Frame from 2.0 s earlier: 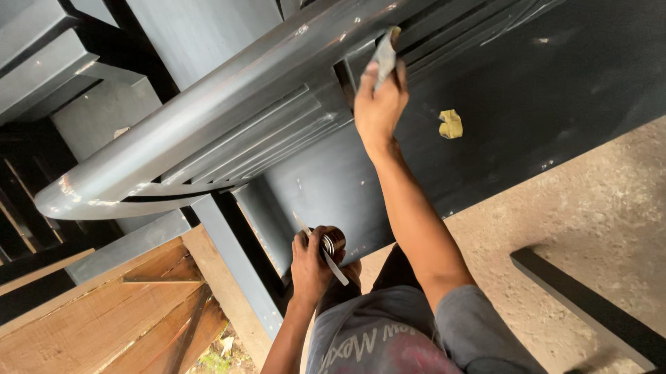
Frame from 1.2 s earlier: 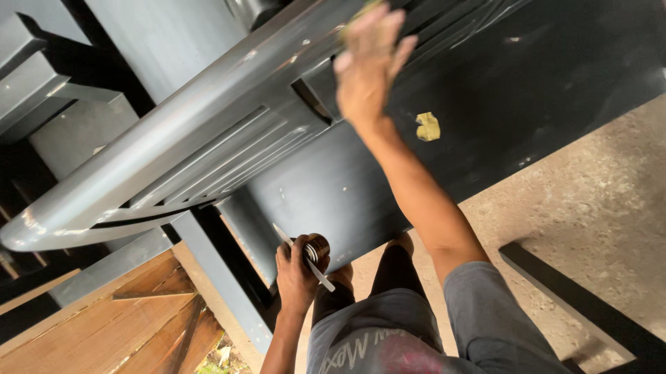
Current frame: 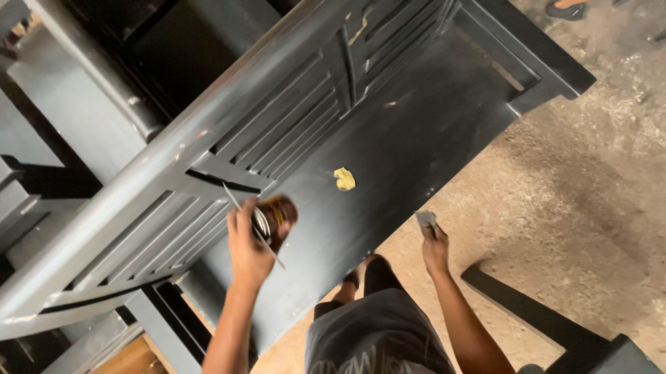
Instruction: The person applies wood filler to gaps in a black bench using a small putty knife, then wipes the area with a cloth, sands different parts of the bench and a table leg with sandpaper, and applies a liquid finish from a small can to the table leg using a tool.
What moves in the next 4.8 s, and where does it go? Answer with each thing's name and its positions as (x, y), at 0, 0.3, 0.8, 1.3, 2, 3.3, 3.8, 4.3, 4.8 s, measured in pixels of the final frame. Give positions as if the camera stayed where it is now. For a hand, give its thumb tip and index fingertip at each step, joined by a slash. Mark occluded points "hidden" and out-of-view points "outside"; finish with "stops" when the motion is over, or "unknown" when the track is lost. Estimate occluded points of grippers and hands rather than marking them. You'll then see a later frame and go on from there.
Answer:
small brown and yellow can: (274, 217) (328, 44) outside outside outside outside outside stops
thin metal putty knife: (254, 225) (302, 54) outside outside outside outside (295, 9) stops
folded grey and yellow sandpaper: (426, 220) (394, 140) (368, 33) (356, 42) (365, 28) (351, 58) (356, 46) (366, 44) (363, 42)
left hand: (290, 226)/(254, 197) (346, 63)/(304, 15) outside outside outside outside outside outside (325, 4)/outside
right hand: (426, 221)/(427, 215) (397, 145)/(395, 132) (363, 58)/(375, 35) (342, 57)/(359, 38) (346, 48)/(362, 32) (344, 71)/(347, 49) (348, 67)/(352, 44) (361, 64)/(357, 45) (367, 50)/(371, 26)

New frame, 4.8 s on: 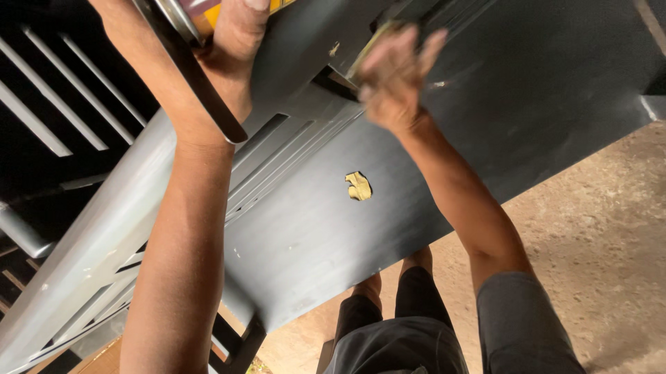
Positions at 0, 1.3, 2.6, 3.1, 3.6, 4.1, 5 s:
small brown and yellow can: (216, 10) (216, 8) outside outside outside (230, 4) (245, 1)
thin metal putty knife: (190, 71) (181, 62) (179, 57) (181, 53) (182, 54) (203, 58) (219, 57)
folded grey and yellow sandpaper: (375, 47) (373, 40) (377, 50) (393, 52) (366, 46) (344, 43) (345, 60)
left hand: (264, 38)/outside (257, 23)/outside (249, 20)/outside (254, 16)/outside (259, 14)/outside outside outside/(219, 10)
right hand: (381, 62)/(393, 14) (370, 88)/(371, 45) (369, 91)/(376, 56) (383, 93)/(397, 47) (361, 90)/(372, 42) (338, 93)/(345, 46) (341, 88)/(346, 42)

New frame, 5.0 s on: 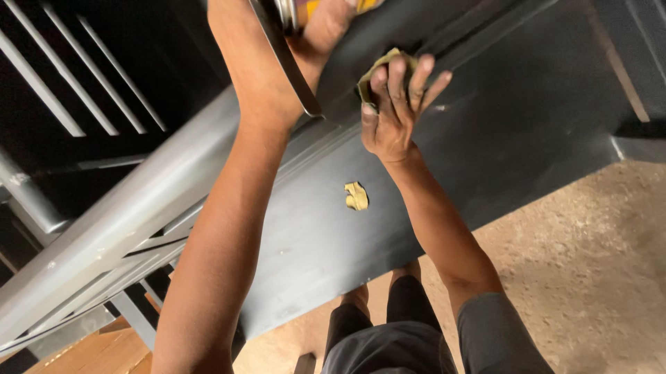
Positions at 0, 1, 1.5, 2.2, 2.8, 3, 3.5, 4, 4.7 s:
small brown and yellow can: (317, 8) (297, 14) (287, 17) (308, 5) (303, 5) (292, 4) (301, 2) outside outside
thin metal putty knife: (284, 54) (282, 53) (280, 52) (277, 47) (279, 46) (277, 43) (272, 42) (245, 9) (229, 13)
folded grey and yellow sandpaper: (379, 71) (369, 67) (350, 84) (373, 63) (363, 71) (367, 60) (463, 61) (346, 61) outside
right hand: (371, 95)/(384, 55) (371, 93)/(375, 57) (362, 116)/(371, 77) (353, 104)/(377, 68) (353, 98)/(374, 61) (356, 94)/(378, 58) (408, 116)/(424, 81) (347, 87)/(358, 50) (429, 27)/outside

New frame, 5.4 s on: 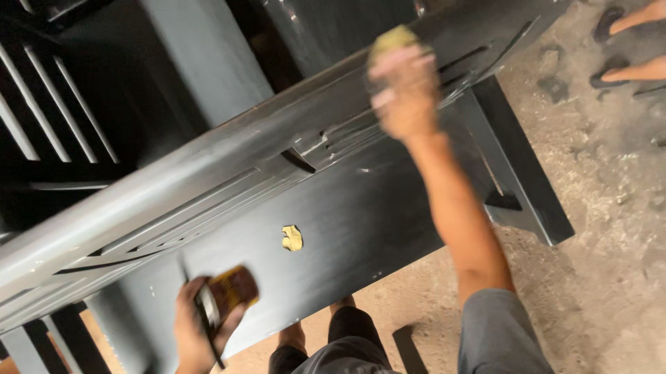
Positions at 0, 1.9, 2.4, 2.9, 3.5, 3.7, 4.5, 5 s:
small brown and yellow can: (228, 294) hidden outside outside outside outside outside outside
thin metal putty knife: (203, 317) hidden outside hidden hidden hidden outside outside
folded grey and yellow sandpaper: (391, 50) hidden outside (45, 224) (290, 83) outside (507, 42) (520, 297)
left hand: (242, 306)/(202, 281) outside outside outside outside (282, 357)/(248, 349) outside outside

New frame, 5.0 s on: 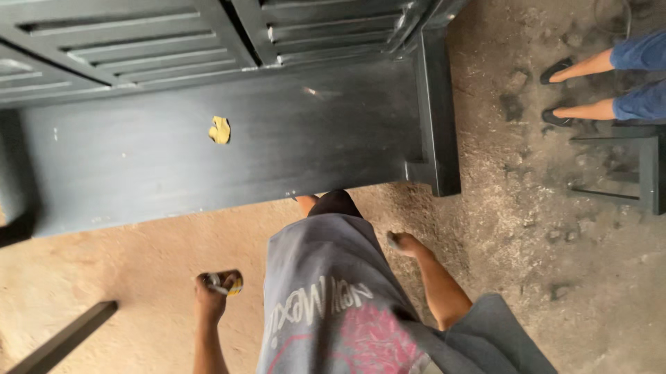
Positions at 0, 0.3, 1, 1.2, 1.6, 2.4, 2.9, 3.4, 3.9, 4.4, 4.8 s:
small brown and yellow can: (226, 283) (269, 291) (299, 317) (312, 298) (380, 274) (460, 132) (414, 266) (403, 351) outside (478, 353) outside
thin metal putty knife: (214, 286) (261, 292) (288, 317) (302, 301) (371, 283) (452, 136) (419, 271) (403, 357) outside (480, 360) outside
folded grey and yellow sandpaper: (393, 240) (442, 235) (469, 189) (498, 144) outside outside (467, 129) (413, 225) (416, 249) (391, 257) (364, 285)
left hand: (235, 274)/(206, 270) (275, 284)/(251, 281) (306, 303)/(282, 309) (316, 284)/(289, 293) (390, 268)/(357, 273) (466, 143)/(446, 124) (427, 254)/(397, 270) (413, 341)/(388, 357) outside (472, 353)/(477, 362) outside
right hand: (390, 219)/(394, 223) (436, 221)/(437, 225) (485, 186)/(469, 177) (514, 143)/(496, 135) outside outside (467, 127)/(464, 122) (418, 222)/(407, 221) (410, 263)/(410, 246) (393, 264)/(392, 247) (366, 291)/(363, 277)

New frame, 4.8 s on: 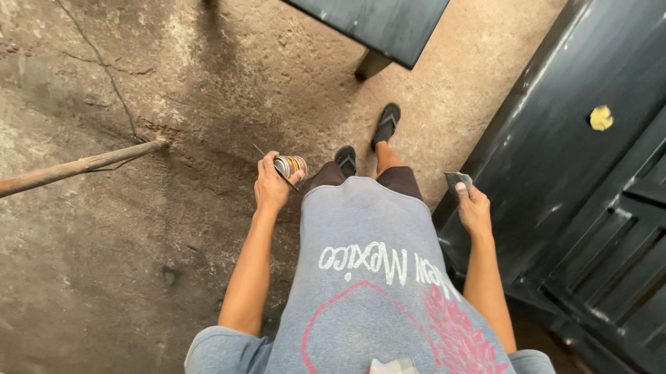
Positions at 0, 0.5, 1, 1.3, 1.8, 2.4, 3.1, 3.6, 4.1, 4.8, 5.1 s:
small brown and yellow can: (290, 168) (276, 155) (272, 183) (237, 166) (141, 161) (20, 65) outside outside outside (168, 6) (171, 9)
thin metal putty knife: (279, 170) (270, 161) (267, 189) (232, 172) (138, 168) (14, 79) outside outside outside (175, 1) (180, 3)
folded grey and yellow sandpaper: (458, 183) (512, 50) outside outside outside outside outside outside outside outside (212, 20)
left hand: (300, 173)/(273, 152) (290, 156)/(256, 145) (279, 178)/(248, 180) (246, 164)/(217, 166) (152, 156)/(121, 159) (34, 61)/outside outside outside outside (170, 6)/outside (177, 5)/outside
right hand: (460, 185)/(460, 186) (513, 56)/(512, 63) outside outside outside outside outside outside outside outside (209, 9)/(208, 9)

